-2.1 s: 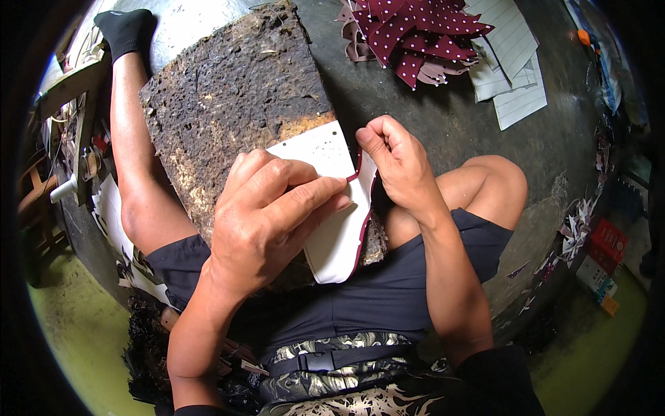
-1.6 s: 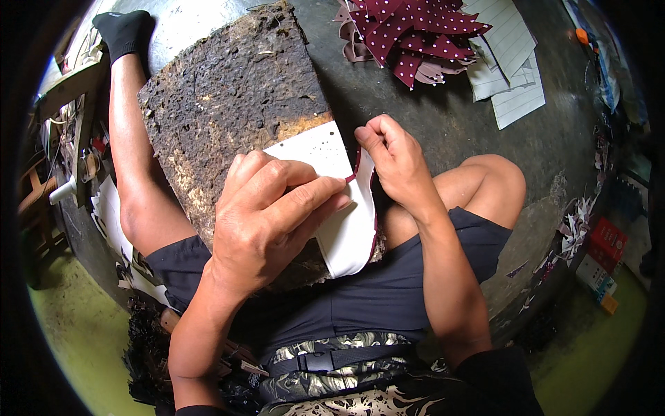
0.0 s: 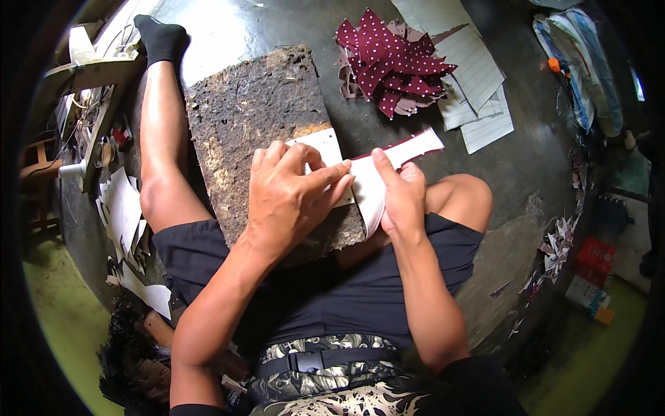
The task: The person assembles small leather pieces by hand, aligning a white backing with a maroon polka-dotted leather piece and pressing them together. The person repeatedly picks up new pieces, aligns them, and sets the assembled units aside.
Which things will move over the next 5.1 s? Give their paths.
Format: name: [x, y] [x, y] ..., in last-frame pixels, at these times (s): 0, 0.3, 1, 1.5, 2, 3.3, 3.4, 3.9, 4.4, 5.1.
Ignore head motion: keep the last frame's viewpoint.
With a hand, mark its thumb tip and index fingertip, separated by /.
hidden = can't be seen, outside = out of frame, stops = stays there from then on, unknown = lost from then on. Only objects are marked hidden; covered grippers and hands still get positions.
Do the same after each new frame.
white-backed maroon polka-dot leather piece: [372, 172] [536, 102] hidden hidden hidden hidden hidden hidden hidden hidden
white-backed maroon polka-dot leather piece: hidden hidden hidden [124, 198] [252, 260] [247, 214] [244, 213] [238, 211] [340, 200] [337, 212]
left hand: [339, 182]/[343, 169] [338, 178]/[349, 165] [136, 199]/[131, 192] [142, 205]/[135, 203] [210, 275]/[228, 239] [336, 195]/[339, 171] [336, 196]/[339, 171] [335, 195]/[335, 174] [330, 198]/[330, 181] [329, 204]/[332, 185]
right hand: [377, 150]/[373, 157] [517, 90]/[510, 82] [437, 158]/[435, 134] [430, 160]/[427, 144] [343, 219]/[343, 153] [343, 159]/[342, 167] [343, 159]/[341, 166] [343, 156]/[341, 169] [345, 152]/[341, 167] [346, 147]/[346, 160]

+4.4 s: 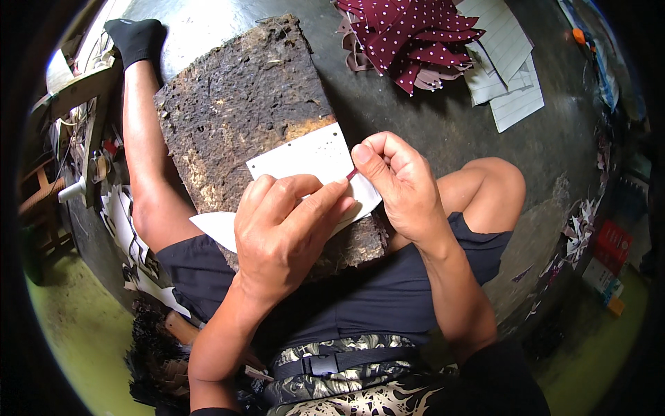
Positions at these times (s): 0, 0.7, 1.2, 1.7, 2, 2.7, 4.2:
white-backed maroon polka-dot leather piece: [353, 206] [350, 218] [354, 224] [360, 221] [374, 204] [370, 210] [374, 190]
right hand: [356, 146]/[352, 162] [357, 134]/[359, 148] [354, 127]/[359, 138] [351, 128]/[359, 131] [415, 124]/[395, 122] [357, 160]/[405, 103] [363, 158]/[402, 123]

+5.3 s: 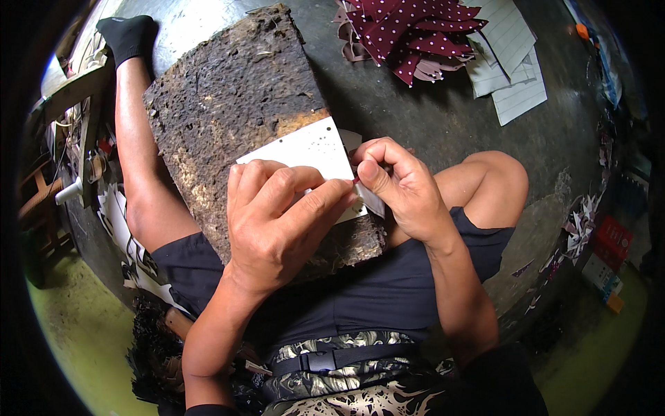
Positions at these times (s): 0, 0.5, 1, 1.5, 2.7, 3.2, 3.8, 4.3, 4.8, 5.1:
white-backed maroon polka-dot leather piece: [370, 199] [367, 198] [399, 167] [368, 275] [363, 212] [356, 215] [363, 202] [366, 190] [368, 175] [369, 172]
left hand: [340, 205]/[342, 186] [318, 218]/[333, 187] [361, 226]/[366, 193] [331, 280]/[322, 228] [333, 200]/[344, 172] [339, 197]/[343, 174] [333, 200]/[335, 182] [336, 204]/[338, 185] stops
right hand: [356, 166]/[359, 172] [356, 163]/[362, 171] [406, 143]/[412, 156] [449, 245]/[472, 174] [351, 157]/[351, 158] [352, 148]/[360, 155] [350, 140]/[355, 152] [354, 132]/[360, 143] [360, 124]/[371, 132] [365, 119]/[375, 125]

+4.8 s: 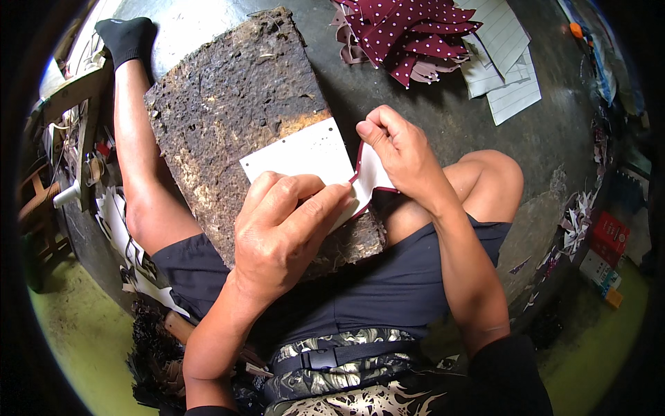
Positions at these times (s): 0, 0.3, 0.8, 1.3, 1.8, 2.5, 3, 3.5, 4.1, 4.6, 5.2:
white-backed maroon polka-dot leather piece: [368, 175] [368, 172] [371, 167] [386, 155] [551, 6] hidden hidden hidden hidden hidden hidden
white-backed maroon polka-dot leather piece: hidden hidden hidden hidden hidden hidden hidden hidden [133, 214] [216, 302] [249, 253]
left hand: [337, 207]/[343, 186] [335, 207]/[343, 187] [332, 210]/[341, 187] [337, 210]/[355, 182] [347, 197]/[361, 175] [122, 236]/[117, 232] [132, 213]/[118, 212] [134, 211]/[118, 199] [136, 203]/[128, 196] [198, 258]/[199, 238] [344, 200]/[339, 168]
right hand: [358, 125]/[369, 133] [363, 120]/[372, 127] [367, 117]/[381, 125] [394, 107]/[405, 110] [562, 7]/[573, 22] [423, 140]/[425, 128] [425, 141]/[423, 133] [422, 141]/[419, 134] [422, 143]/[420, 136] [383, 188]/[377, 163] [361, 173]/[358, 162]

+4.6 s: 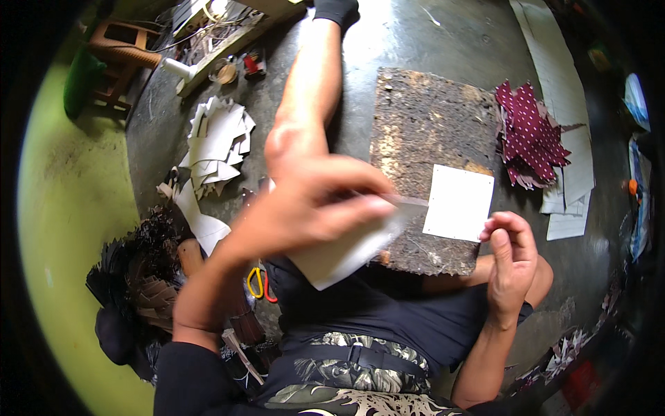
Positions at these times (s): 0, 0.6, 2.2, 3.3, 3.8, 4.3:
white-backed maroon polka-dot leather piece: [343, 248] [380, 229] [443, 253] [449, 249] stops
left hand: [365, 204]/[370, 191] [463, 230]/[477, 207] [458, 224]/[475, 210] [460, 225]/[473, 211] [457, 225]/[473, 212] [456, 229]/[470, 218]
right hand: [492, 233]/[494, 217] [479, 220]/[479, 212] [480, 202]/[469, 206] [483, 197]/[469, 204] [476, 195]/[464, 204] [473, 192]/[462, 204]

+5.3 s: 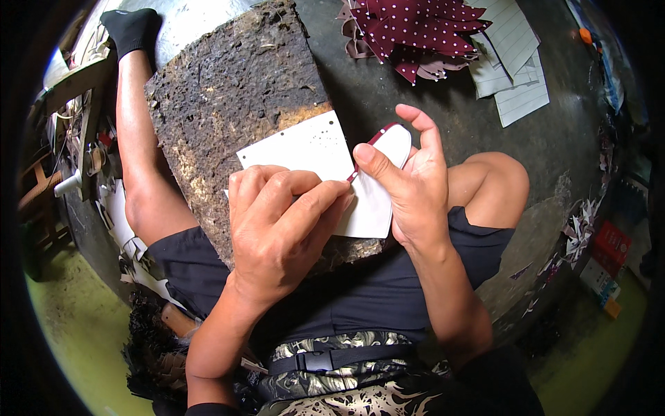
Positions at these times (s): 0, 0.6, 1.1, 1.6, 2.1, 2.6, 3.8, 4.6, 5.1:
white-backed maroon polka-dot leather piece: [370, 203] [373, 188] [372, 178] [383, 162] [384, 150] [384, 149] [384, 145] [395, 139] [409, 250]
left hand: [337, 201]/[338, 187] [335, 206]/[342, 189] [326, 207]/[341, 187] [343, 202]/[345, 184] [340, 209]/[341, 189] [342, 206]/[341, 188] [344, 201]/[342, 188] [335, 205]/[355, 185] [363, 244]/[396, 161]
right hand: [358, 148]/[394, 108] [353, 138]/[391, 94] [351, 134]/[383, 84] [369, 177]/[403, 123] [359, 157]/[401, 113] [359, 150]/[394, 116] [363, 145]/[396, 120] [379, 136]/[410, 119] [390, 248]/[377, 160]

